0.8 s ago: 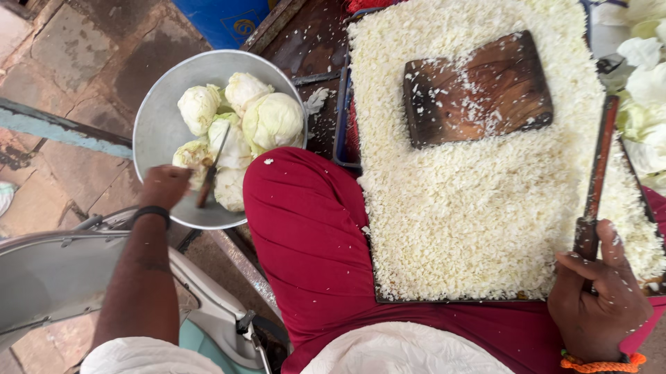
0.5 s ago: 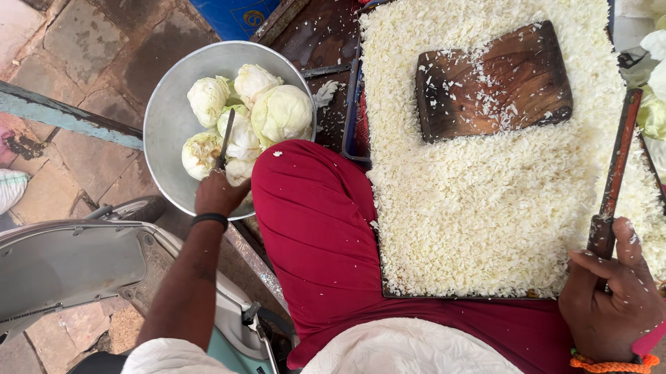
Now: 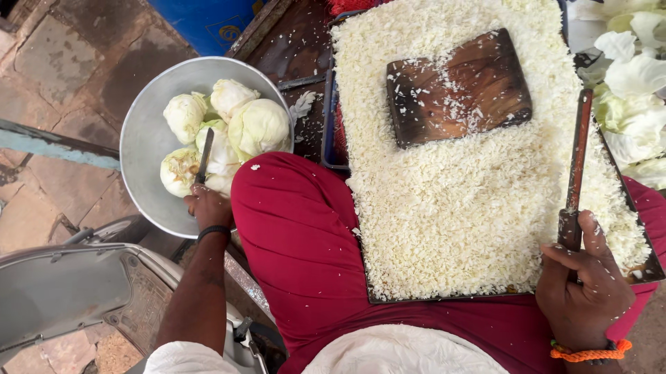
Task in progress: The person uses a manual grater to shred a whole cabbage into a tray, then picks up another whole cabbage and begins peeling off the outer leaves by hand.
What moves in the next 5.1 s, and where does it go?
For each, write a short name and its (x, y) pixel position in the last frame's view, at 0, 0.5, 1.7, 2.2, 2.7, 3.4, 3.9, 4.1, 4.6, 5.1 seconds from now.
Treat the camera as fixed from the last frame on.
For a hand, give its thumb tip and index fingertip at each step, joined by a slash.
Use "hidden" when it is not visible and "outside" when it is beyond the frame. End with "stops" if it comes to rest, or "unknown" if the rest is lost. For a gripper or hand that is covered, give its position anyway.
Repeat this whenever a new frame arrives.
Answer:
whole white cabbage: (220, 186) (209, 197) (585, 145) outside outside outside outside outside outside outside
large knife with orange spine: (576, 166) (582, 152) outside outside outside outside outside outside outside outside
left hand: (227, 194)/(205, 192) (201, 194)/(204, 198) (575, 195)/(570, 102) outside outside outside outside outside outside outside
right hand: (557, 248)/(554, 255) (558, 244)/(556, 249) (650, 260)/outside outside outside outside outside outside outside outside

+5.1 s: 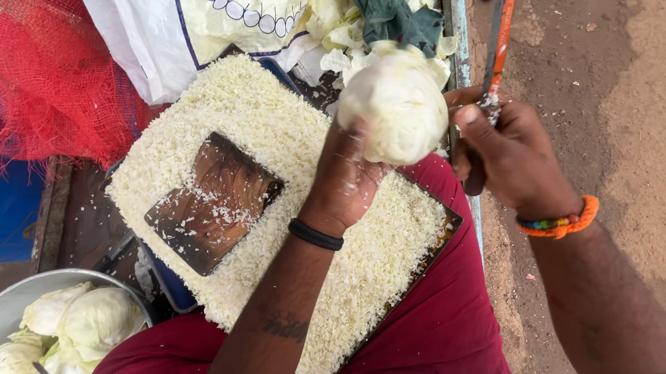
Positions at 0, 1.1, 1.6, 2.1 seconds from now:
whole white cabbage: (393, 109) (392, 128) (382, 125) (370, 125)
large knife with orange spine: (495, 68) (584, 19) (467, 72) (562, 47)
left hand: (360, 125)/(371, 84) (375, 135)/(365, 105) (374, 133)/(354, 107) (329, 123)/(350, 115)
right hand: (463, 109)/(440, 112) (525, 35)/(516, 45) (429, 145)/(433, 122) (492, 67)/(491, 80)

